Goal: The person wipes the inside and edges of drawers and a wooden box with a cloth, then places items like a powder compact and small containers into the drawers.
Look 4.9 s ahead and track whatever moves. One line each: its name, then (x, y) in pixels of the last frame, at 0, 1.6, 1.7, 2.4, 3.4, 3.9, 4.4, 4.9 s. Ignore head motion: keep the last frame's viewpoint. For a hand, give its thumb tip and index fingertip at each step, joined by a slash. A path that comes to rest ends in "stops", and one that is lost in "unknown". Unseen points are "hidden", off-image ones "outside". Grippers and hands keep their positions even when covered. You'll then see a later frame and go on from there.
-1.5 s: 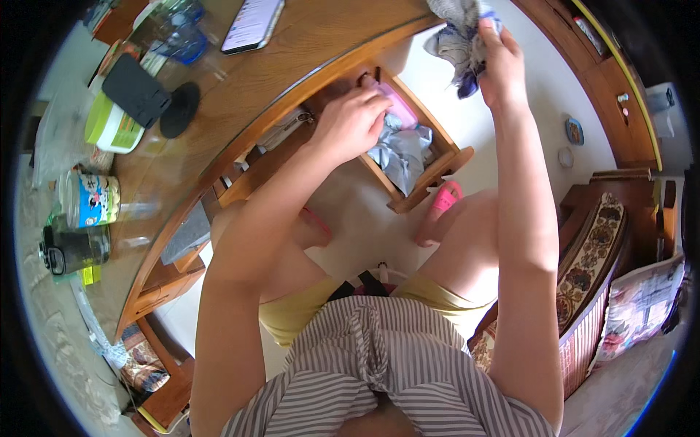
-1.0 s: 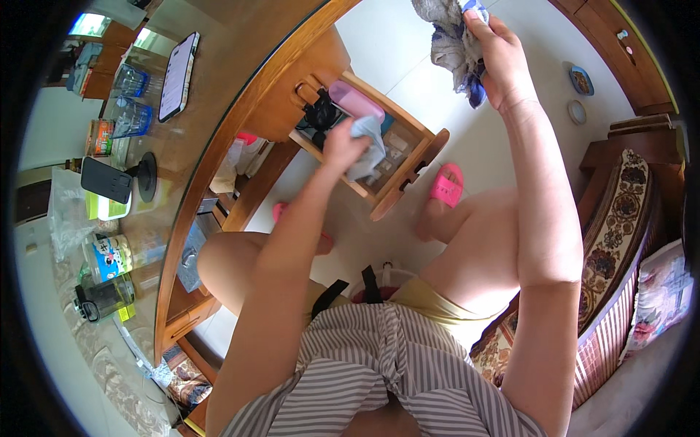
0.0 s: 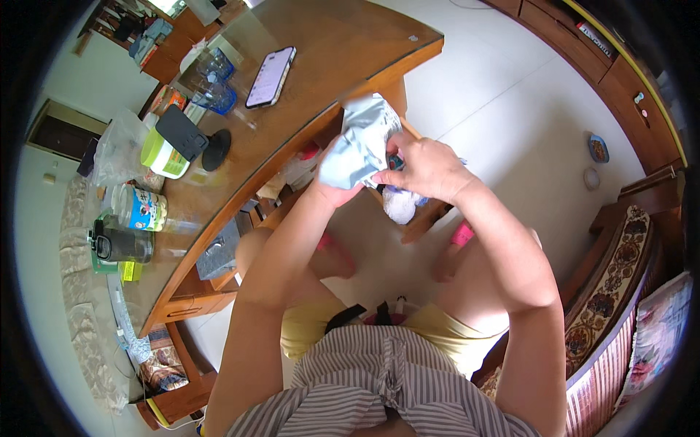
gray and blue cloth: (401, 203) (436, 191) (436, 192) (434, 200) (452, 194) (436, 190) (409, 215) (428, 199)
pale blue plastic mailer: (361, 142) (404, 142) (405, 142) (405, 142) (403, 147) (376, 124) (360, 117) (385, 124)
left hand: (356, 131)/(379, 126) (388, 143)/(384, 144) (388, 144)/(385, 145) (377, 138)/(387, 143) (392, 161)/(395, 139) (356, 113)/(362, 113) (357, 129)/(372, 111) (353, 123)/(379, 121)
right hand: (381, 177)/(397, 154) (420, 170)/(413, 155) (422, 167)/(415, 151) (423, 166)/(412, 152) (437, 124)/(438, 130) (422, 152)/(416, 148) (402, 194)/(381, 167) (409, 163)/(411, 145)

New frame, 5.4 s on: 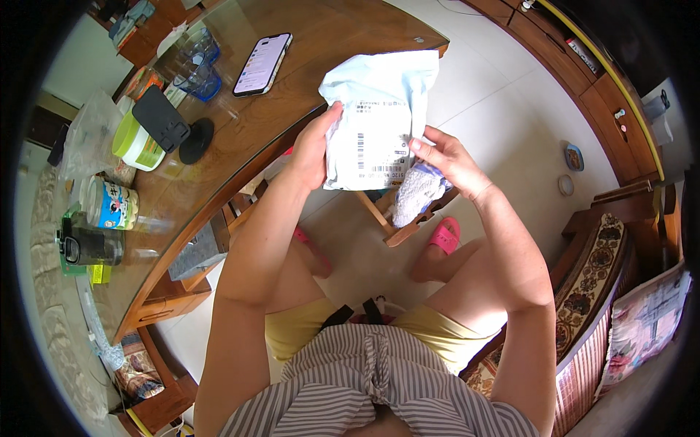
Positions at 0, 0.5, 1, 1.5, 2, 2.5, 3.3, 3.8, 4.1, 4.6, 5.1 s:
gray and blue cloth: (419, 191) (419, 188) (422, 189) (446, 175) (457, 127) (462, 135) (454, 127) (447, 129) (451, 129) (450, 128) (452, 142)
pale blue plastic mailer: (377, 118) (380, 126) (375, 132) (349, 44) (358, 73) stops
clear bottle with white cap: hidden hidden hidden (408, 196) (408, 196) (408, 196) (428, 180) stops
long black case: hidden hidden hidden (365, 175) (365, 175) (365, 175) (365, 175) (374, 187) (380, 189) (372, 168) (365, 181)
left hand: (337, 103)/(362, 108) (342, 105)/(367, 113) (371, 124)/(374, 117) (332, 27)/(329, 29) (378, 65)/(386, 38) (385, 202)/(388, 191) (417, 188)/(417, 175) (357, 190)/(363, 181) (362, 196)/(370, 187) (354, 171)/(361, 162) (415, 194)/(425, 172)
right hand: (407, 146)/(401, 139) (410, 141)/(406, 151) (413, 140)/(407, 143) (436, 128)/(427, 133) (483, 89)/(463, 99) (458, 129)/(464, 117) (451, 127)/(455, 114) (446, 132)/(450, 114) (449, 131)/(453, 113) (450, 131)/(454, 112) (452, 143)/(454, 127)

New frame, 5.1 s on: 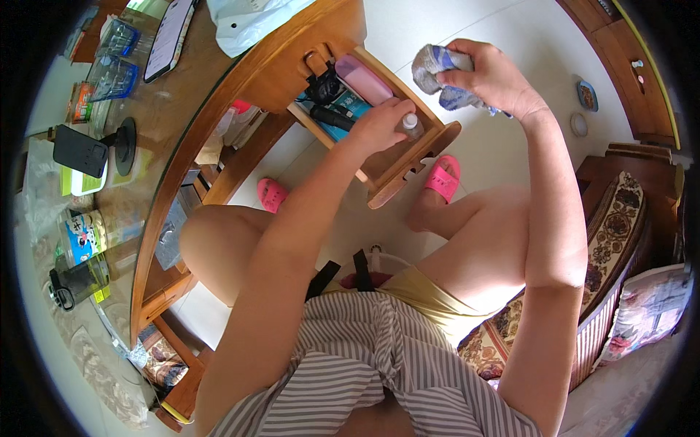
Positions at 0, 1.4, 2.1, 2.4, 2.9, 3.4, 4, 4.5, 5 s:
gray and blue cloth: (442, 74) (384, 160) (381, 162) (396, 121) (422, 141) (416, 140) (455, 66) (410, 92) (473, 123)
clear bottle with white cap: (410, 126) (338, 97) (339, 96) (341, 97) (343, 95) (344, 97) (343, 95) (342, 96) (391, 126)
left hand: (402, 135)/(412, 108) (362, 105)/(341, 88) (363, 105)/(341, 90) (363, 104)/(341, 88) (361, 104)/(340, 89) (361, 106)/(339, 91) (360, 104)/(338, 88) (358, 107)/(336, 89) (404, 123)/(389, 112)
right hand: (443, 76)/(445, 54) (391, 164)/(384, 154) (387, 167)/(386, 162) (397, 132)/(401, 126) (385, 168)/(381, 162) (382, 167)/(384, 165) (445, 69)/(450, 51) (433, 101)/(415, 99) (488, 124)/(472, 109)

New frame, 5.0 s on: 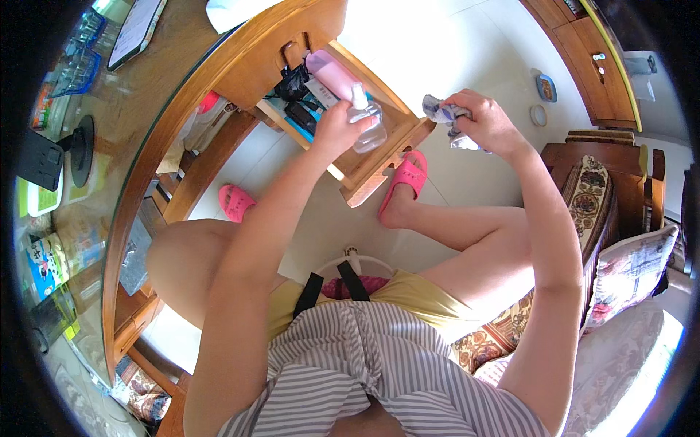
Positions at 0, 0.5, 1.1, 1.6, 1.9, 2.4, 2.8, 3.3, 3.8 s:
gray and blue cloth: (448, 118) (440, 118) (440, 111) (424, 128) (372, 171) (355, 173) (269, 114) (396, 135) (397, 182)
left hand: (376, 120)/(359, 109) (358, 126)/(338, 139) (360, 141)/(355, 116) (317, 132)/(318, 130) (342, 191)/(344, 191) (332, 178)/(336, 171) (280, 167)/(287, 167) (319, 154)/(323, 155) (371, 195)/(348, 187)
right hand: (464, 119)/(447, 105) (455, 117)/(438, 101) (459, 115)/(440, 97) (426, 137)/(416, 117) (383, 185)/(373, 161) (372, 195)/(354, 176) (303, 126)/(279, 121) (399, 133)/(395, 120) (396, 142)/(393, 144)

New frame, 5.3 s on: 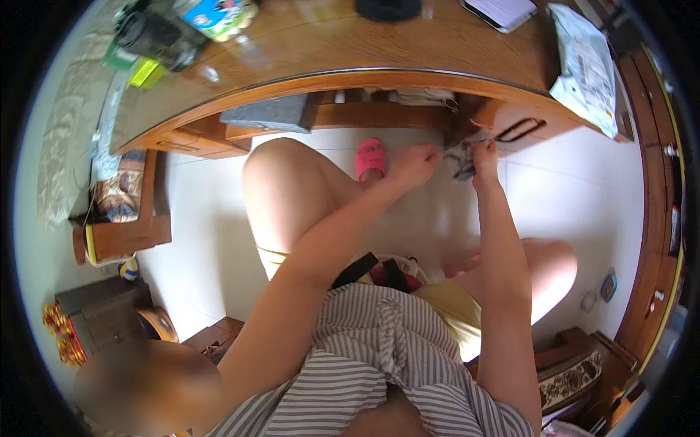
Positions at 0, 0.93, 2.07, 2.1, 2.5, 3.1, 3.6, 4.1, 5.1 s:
gray and blue cloth: (462, 161) (353, 51) (291, 17) (285, 23) (250, 60) (199, 91) (152, 118) (164, 94) (125, 137)
left hand: (433, 158)/(431, 151) (294, 56)/(294, 43) (219, 135)/(223, 127) (219, 137)/(223, 129) (224, 133)/(227, 128) (219, 133)/(224, 126) (160, 139)/(163, 134) (153, 161)/(152, 153) (123, 152)/(121, 148)
right hand: (467, 143)/(479, 133) (359, 65)/(376, 27) (285, 29)/(292, 10) (277, 39)/(284, 21) (241, 66)/(250, 52) (194, 92)/(196, 76) (151, 124)/(151, 110) (144, 112)/(155, 85) (123, 139)/(122, 133)

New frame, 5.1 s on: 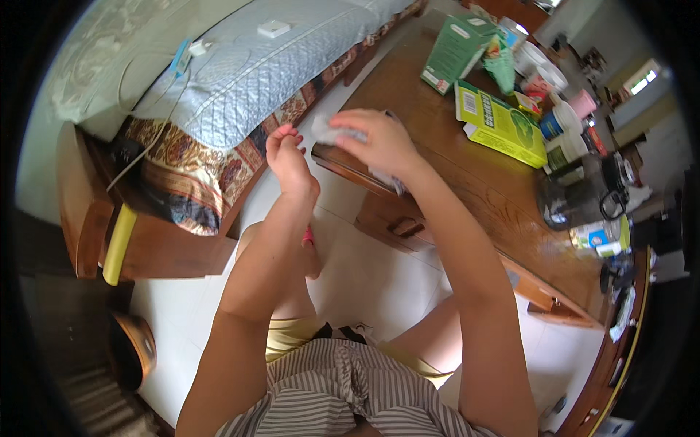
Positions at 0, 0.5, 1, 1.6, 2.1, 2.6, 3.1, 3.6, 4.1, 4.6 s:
gray and blue cloth: (345, 135) (448, 223) (395, 237) (370, 286) (362, 310) (355, 305) (354, 303) (394, 330) (503, 214) (503, 214)
wooden drawer with tools: (396, 223) (396, 223) (399, 214) (409, 257) (402, 268) stops
black tape roll: hidden hidden hidden (381, 259) (381, 259) (381, 259) (381, 259) (392, 265) (414, 275) (414, 275)
left hand: (294, 139)/(293, 127) (335, 114)/(348, 109) (368, 237)/(373, 238) (386, 222)/(392, 225) (396, 198)/(408, 202) (389, 187)/(410, 187) (385, 193)/(408, 196) (377, 257)/(408, 257) (428, 236)/(436, 237) (428, 190)/(439, 189)
right hand: (343, 137)/(338, 120) (454, 243)/(449, 224) (409, 221)/(419, 231) (383, 277)/(394, 284) (375, 300)/(388, 304) (369, 298)/(377, 306) (369, 295)/(376, 305) (432, 322)/(430, 323) (479, 226)/(487, 229) (372, 255)/(400, 249)

